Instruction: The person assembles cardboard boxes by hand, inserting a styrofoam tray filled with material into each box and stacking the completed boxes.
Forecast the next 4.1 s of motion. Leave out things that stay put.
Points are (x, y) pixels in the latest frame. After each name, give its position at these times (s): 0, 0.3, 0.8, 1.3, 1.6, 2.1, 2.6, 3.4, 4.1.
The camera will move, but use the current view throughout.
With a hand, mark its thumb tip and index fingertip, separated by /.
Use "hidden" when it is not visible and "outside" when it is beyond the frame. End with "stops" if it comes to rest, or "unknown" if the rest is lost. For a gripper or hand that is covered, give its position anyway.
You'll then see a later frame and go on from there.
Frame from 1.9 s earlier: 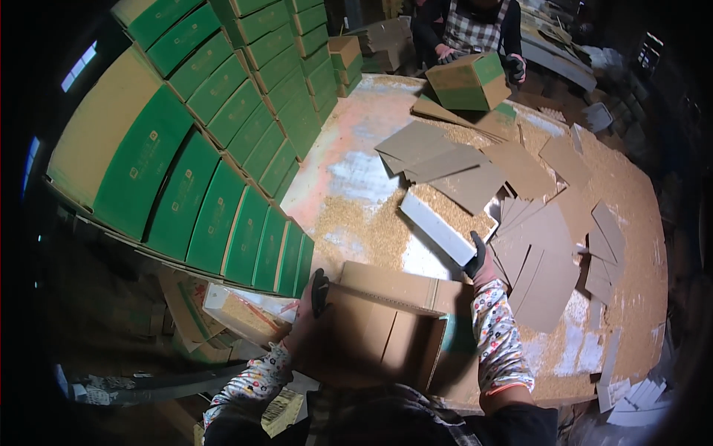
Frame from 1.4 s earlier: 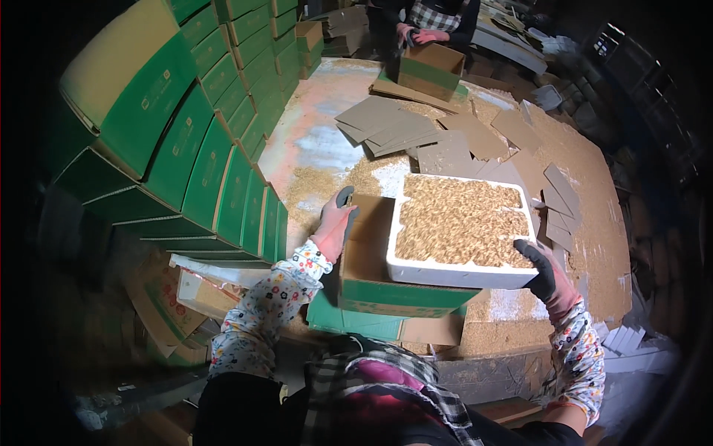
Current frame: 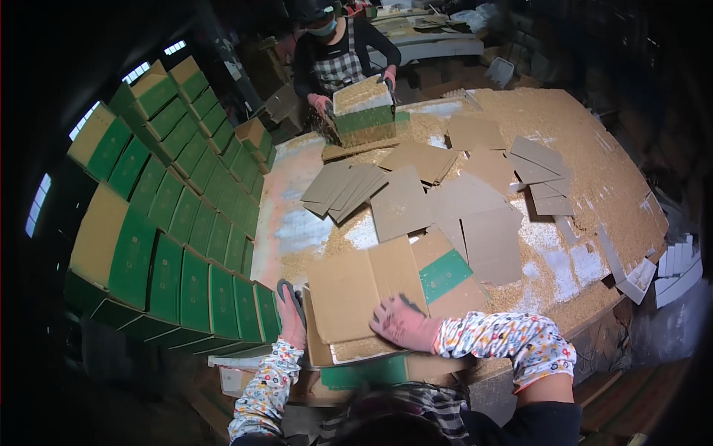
green and brown cardboard box: (354, 323) (375, 315) (374, 326) (254, 172) (69, 209) hidden hidden hidden hidden
brown cardboard sheet: (365, 290) (370, 317) hidden hidden hidden hidden hidden hidden hidden
tall stack of green boxes: (178, 295) (178, 295) (178, 295) (178, 295) (178, 295) (196, 302) (176, 292) (176, 279) (176, 279)
pile of flattened green and brown cartons: (429, 307) (429, 307) (429, 307) (429, 307) (429, 307) (429, 307) (429, 307) (415, 326) (512, 304)
green and brown cardboard box: hidden hidden hidden hidden hidden hidden hidden (404, 317) (524, 286)
left hand: (287, 290)/(282, 282) (372, 350)/(365, 324) (346, 330)/(338, 323) (111, 320)/(81, 333) (81, 298)/(86, 291) (245, 340)/(210, 332) (227, 310)/(196, 307) (332, 330)/(328, 325) (485, 279)/(465, 264)
right hand: (395, 322)/(391, 316) (391, 334)/(393, 313) (410, 315)/(420, 296) (355, 189)/(350, 173) (180, 108)/(180, 109) (259, 303)/(267, 292) (240, 290)/(232, 297) (478, 303)/(501, 286) (591, 281)/(590, 271)

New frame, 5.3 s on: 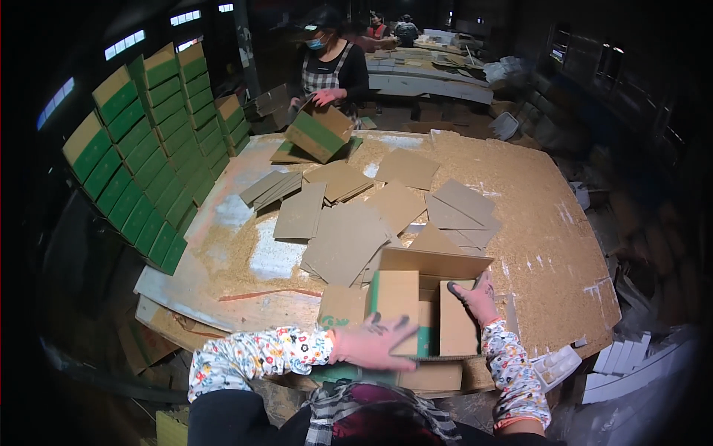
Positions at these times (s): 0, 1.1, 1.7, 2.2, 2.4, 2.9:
green and brown cardboard box: (429, 312) (348, 330) (374, 327) (404, 343) (385, 314) (224, 285)
white foam tray filled with husks: hidden (484, 327) (507, 314) (396, 299) (389, 305) (398, 310)
brown cardboard sheet: hidden (432, 250) (432, 250) (432, 250) (432, 250) (421, 210)
left hand: (409, 347)/(401, 307) (347, 283)/(347, 267) (359, 276)/(360, 272) (366, 261)/(372, 255) (342, 275)/(347, 265) (337, 249)/(325, 231)
right hand: (456, 284)/(477, 264) (519, 344)/(527, 346) (520, 354)/(527, 341) (453, 296)/(447, 291) (443, 290)/(456, 270) (453, 250)/(451, 240)

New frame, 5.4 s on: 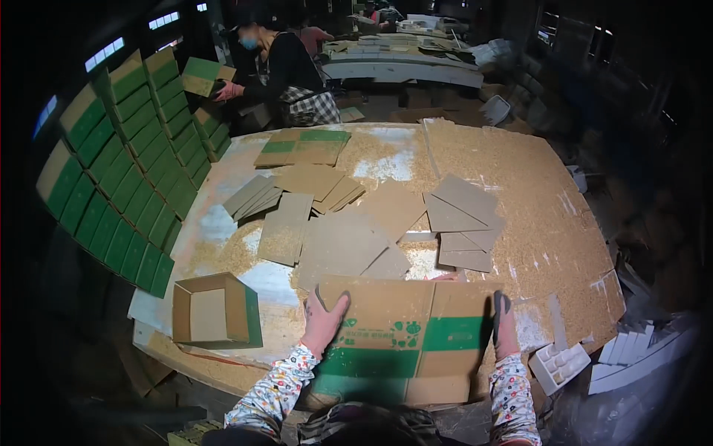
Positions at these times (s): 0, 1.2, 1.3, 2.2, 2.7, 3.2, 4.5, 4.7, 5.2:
green and brown cardboard box: (401, 340) (418, 332) (416, 334) (413, 337) (376, 347) (407, 323) (429, 317) (421, 320) (311, 300)
white foam tray filled with husks: hidden hidden hidden hidden (528, 281) (501, 277) hidden hidden hidden
brown cardboard sheet: hidden hidden hidden hidden hidden hidden (428, 319) (423, 321) (305, 297)
left hand: (348, 294)/(328, 284) (373, 341)/(377, 326) (375, 341)/(376, 328) (334, 322)/(324, 298) (344, 312)/(344, 296) (355, 289)/(358, 291) (400, 333)/(407, 318) (384, 318)/(372, 311) (169, 347)/(172, 341)
right hand: (496, 309)/(499, 295) (458, 341)/(469, 319) (459, 338)/(466, 319) (454, 326)/(463, 309) (535, 286)/(537, 294) (531, 321)/(539, 302) (481, 303)/(471, 285) (470, 315)/(466, 301) (374, 303)/(365, 300)

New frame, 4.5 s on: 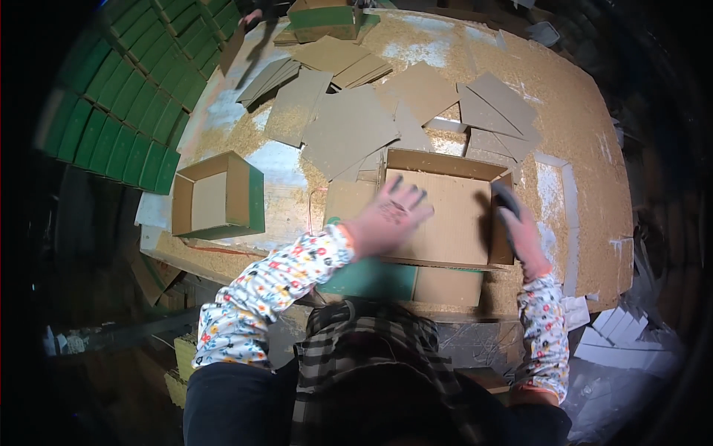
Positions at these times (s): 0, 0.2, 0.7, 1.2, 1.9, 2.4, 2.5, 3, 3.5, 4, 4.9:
green and brown cardboard box: (446, 212) (435, 216) (307, 176) (195, 191) stops
brown cardboard sheet: (443, 217) (438, 218) (305, 173) (180, 195) stops
green and brown cardboard box: hidden hidden hidden (365, 229) (394, 221) (407, 235) (393, 237) (394, 227) (384, 240) (371, 244) (430, 225)
white foam tray filled with husks: hidden hidden hidden hidden hidden hidden hidden hidden (514, 199) (514, 192) (434, 221)
left hand: (410, 226)/(420, 210) (394, 207)/(382, 197) (165, 244)/(170, 237) (272, 266)/(273, 257) (308, 162)/(305, 156) (415, 277)/(393, 205) (387, 228)/(344, 176) (378, 228)/(347, 206) (337, 202)/(331, 169) (324, 204)/(319, 175) (365, 159)/(346, 132)
right hand: (506, 212)/(498, 189) (489, 224)/(488, 207) (384, 186)/(374, 182) (289, 198)/(311, 170) (528, 210)/(538, 200) (466, 199)/(473, 175) (498, 201)/(489, 189) (467, 240)/(476, 201) (515, 220)/(525, 222) (527, 219)/(536, 215) (487, 231)/(499, 217)

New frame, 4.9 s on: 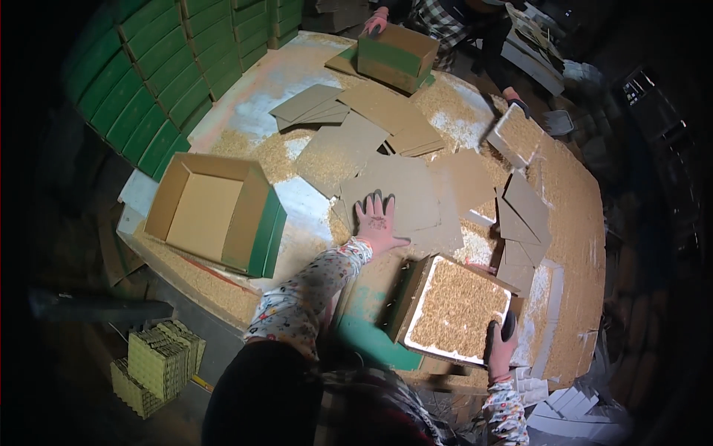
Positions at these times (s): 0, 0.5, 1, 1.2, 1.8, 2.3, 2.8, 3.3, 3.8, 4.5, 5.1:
green and brown cardboard box: (451, 312) (474, 326) (454, 312) (444, 311) (201, 194) (191, 198) stops
white foam tray filled with husks: (457, 310) (458, 356) hidden hidden hidden hidden hidden hidden hidden hidden hidden
brown cardboard sheet: (396, 201) (453, 287) (448, 310) (435, 308) (177, 194) (175, 204) stops
green and brown cardboard box: hidden hidden hidden hidden hidden (411, 309) (465, 277) (445, 307) (458, 294) (387, 297) (395, 300)
left hand: (404, 234)/(393, 201) (442, 321)/(450, 311) (414, 286)/(399, 260) (418, 291)/(393, 271) (176, 232)/(182, 224) (368, 265)/(336, 247) (409, 226)/(398, 225) (413, 311)/(396, 253) (400, 311)/(402, 283) (368, 258)/(371, 239) (375, 259)/(378, 239)
right hand: (497, 325)/(507, 313) (528, 326)/(554, 311) (495, 316)/(497, 301) (473, 310)/(470, 296) (254, 196)/(278, 176) (478, 299)/(488, 299) (541, 290)/(545, 277) (498, 305)/(487, 283) (526, 310)/(496, 292) (548, 363)/(548, 377) (542, 366)/(535, 363)

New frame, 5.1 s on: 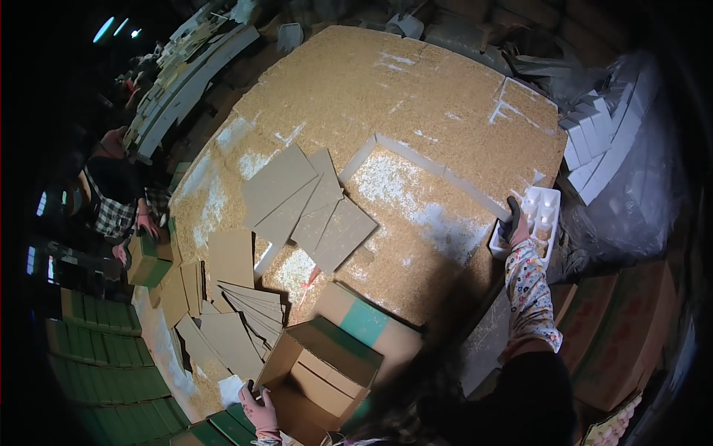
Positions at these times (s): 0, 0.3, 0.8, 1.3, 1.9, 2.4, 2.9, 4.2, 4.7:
green and brown cardboard box: (317, 379) (316, 382) (316, 378) (328, 388) (309, 372) (317, 367) (318, 365) outside outside
white foam tray filled with husks: (496, 173) (493, 184) (452, 213) (324, 345) (323, 359) hidden hidden hidden hidden
brown cardboard sheet: hidden hidden hidden (226, 366) (216, 355) (304, 389) (306, 389) hidden outside
green and brown cardboard box: hidden hidden hidden hidden hidden hidden hidden (337, 367) (275, 386)
left hand: (266, 390)/(252, 381) (262, 392)/(249, 385) (257, 394)/(249, 384) (254, 345)/(263, 325) (248, 351)/(240, 345) (313, 380)/(305, 370) (295, 377)/(296, 368) (277, 381)/(275, 387) (231, 412)/(233, 401)
right hand: (515, 202)/(509, 207) (513, 209)/(506, 204) (482, 266)/(486, 250) (400, 336)/(392, 313) (352, 339)/(346, 308) (340, 310)/(319, 298) (345, 331)/(336, 306) (352, 301)/(359, 277) (340, 315)/(333, 293)

